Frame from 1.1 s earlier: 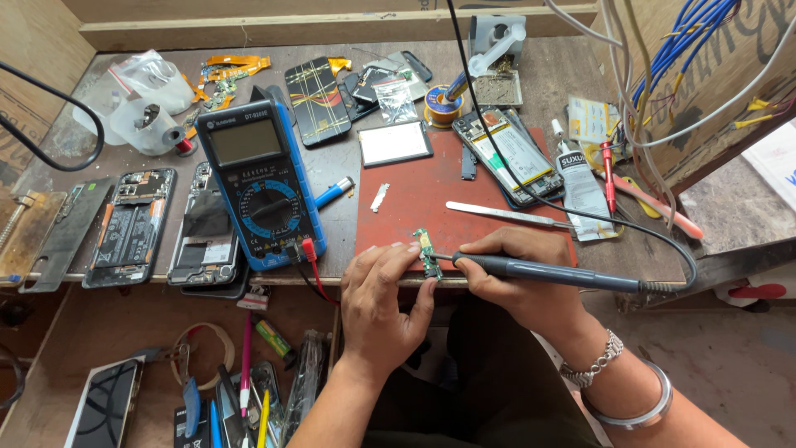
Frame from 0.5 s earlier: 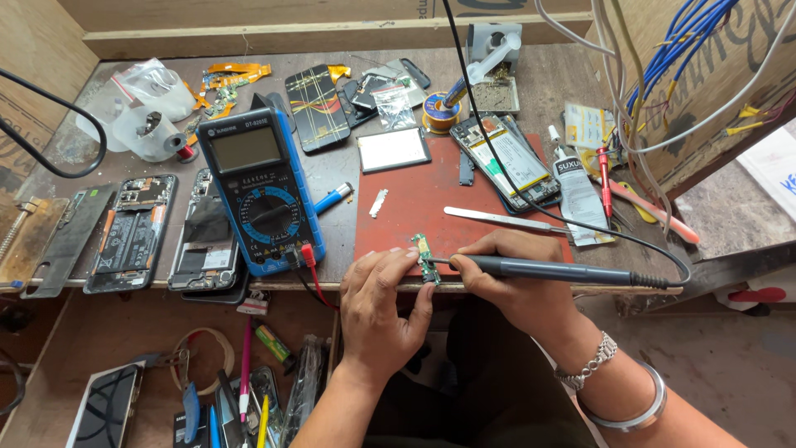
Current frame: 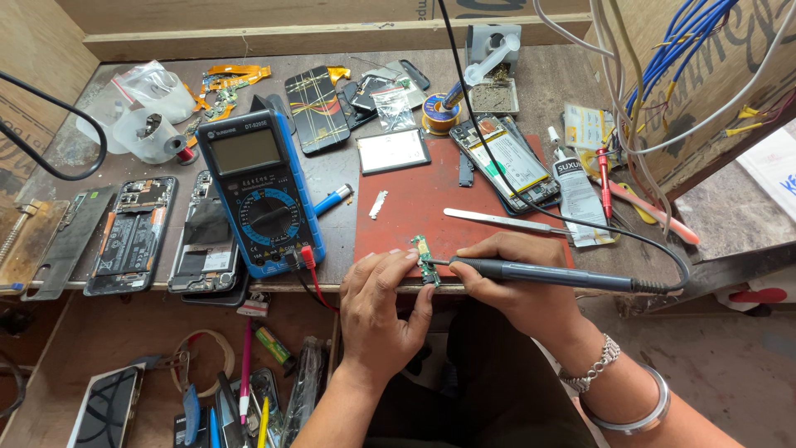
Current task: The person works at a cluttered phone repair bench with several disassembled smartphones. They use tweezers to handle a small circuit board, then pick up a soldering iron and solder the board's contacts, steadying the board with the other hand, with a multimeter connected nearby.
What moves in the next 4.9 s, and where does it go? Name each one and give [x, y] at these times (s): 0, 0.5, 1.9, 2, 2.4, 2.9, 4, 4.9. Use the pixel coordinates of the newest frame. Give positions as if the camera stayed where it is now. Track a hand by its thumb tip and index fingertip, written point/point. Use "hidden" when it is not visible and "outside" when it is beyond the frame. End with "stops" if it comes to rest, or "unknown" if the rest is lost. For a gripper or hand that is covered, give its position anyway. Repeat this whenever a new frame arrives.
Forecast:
small green circuit board: [425, 260] [417, 256] [427, 236] [432, 241] [450, 269] [468, 284] [468, 278] [466, 275]
blue-grey soldering iron: [542, 274] [534, 257] [554, 219] [560, 220] [572, 249] [595, 275] [591, 273] [582, 259]
left hand: [430, 287]/[411, 255] [421, 281]/[401, 246] [402, 238]/[398, 209] [405, 247]/[403, 224] [429, 278]/[423, 265] [445, 287]/[435, 282] [450, 288]/[440, 283] unknown
right hand: [461, 267]/[467, 256] [460, 245]/[463, 238] [489, 204]/[481, 197] [503, 210]/[491, 203] [495, 266]/[492, 240] [507, 284]/[512, 271] [499, 282]/[509, 270] [497, 278]/[500, 266]

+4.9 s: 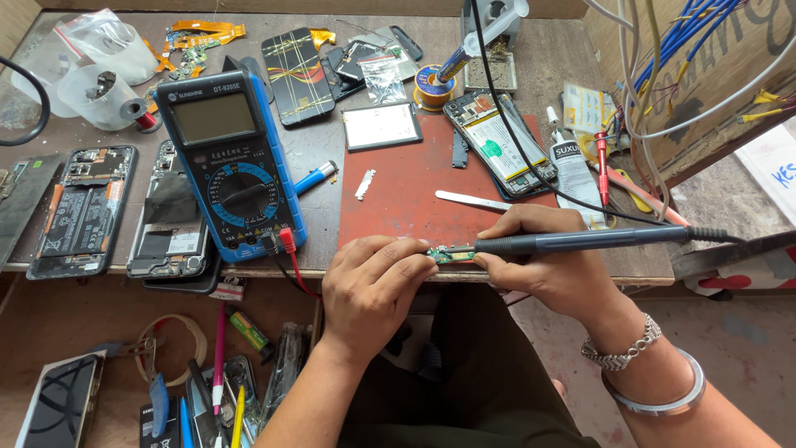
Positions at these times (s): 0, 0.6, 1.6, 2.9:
small green circuit board: [453, 256] [451, 254] [452, 247] [439, 233]
blue-grey soldering iron: [570, 241] [572, 238] [568, 228] [548, 218]
right hand: [483, 259]/[486, 247] [485, 253]/[487, 240] [480, 247]/[488, 238] [475, 214]/[485, 197]

